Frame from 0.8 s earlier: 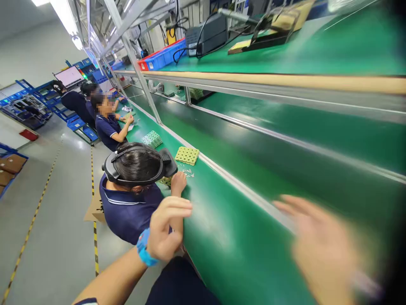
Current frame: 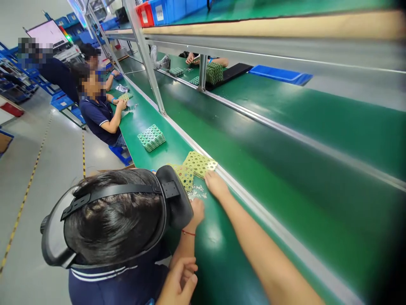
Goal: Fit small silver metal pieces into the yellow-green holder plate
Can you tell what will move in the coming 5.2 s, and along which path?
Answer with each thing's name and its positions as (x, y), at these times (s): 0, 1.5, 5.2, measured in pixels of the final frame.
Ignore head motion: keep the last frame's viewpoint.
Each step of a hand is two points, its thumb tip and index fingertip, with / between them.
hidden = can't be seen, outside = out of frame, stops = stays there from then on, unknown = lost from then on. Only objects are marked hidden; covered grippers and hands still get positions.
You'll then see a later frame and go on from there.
yellow-green holder plate with round holes: (200, 164) outside hidden
left hand: (194, 276)/(194, 263) outside unknown
right hand: (204, 179)/(206, 176) (226, 257)/(225, 244) unknown

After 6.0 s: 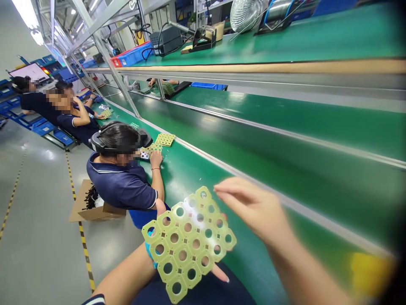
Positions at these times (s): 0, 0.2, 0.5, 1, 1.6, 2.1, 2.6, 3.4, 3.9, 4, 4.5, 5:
yellow-green holder plate with round holes: (188, 242) (187, 244) (187, 247) (186, 249) (188, 251) (189, 252) (191, 254) (190, 243) (179, 222) (174, 224) (158, 220) (159, 221)
small silver metal piece: (214, 189) (209, 191) (207, 192) (207, 193) (209, 195) (210, 196) (207, 197) (207, 194) hidden hidden hidden hidden
left hand: (168, 200)/(222, 214) (166, 199)/(220, 219) (168, 198)/(224, 227) (170, 203)/(225, 229) (179, 206)/(225, 232) (173, 201)/(225, 225) (181, 205)/(226, 224) (178, 199)/(223, 222) unknown
right hand: (221, 191)/(216, 189) (218, 192)/(214, 176) (217, 193)/(211, 178) (216, 195)/(210, 182) (218, 197)/(212, 187) (218, 199)/(215, 191) (213, 199)/(210, 195) (213, 199)/(210, 199) (208, 225)/(209, 237) (202, 227)/(200, 239) (217, 206)/(218, 206) (214, 198)/(216, 200)

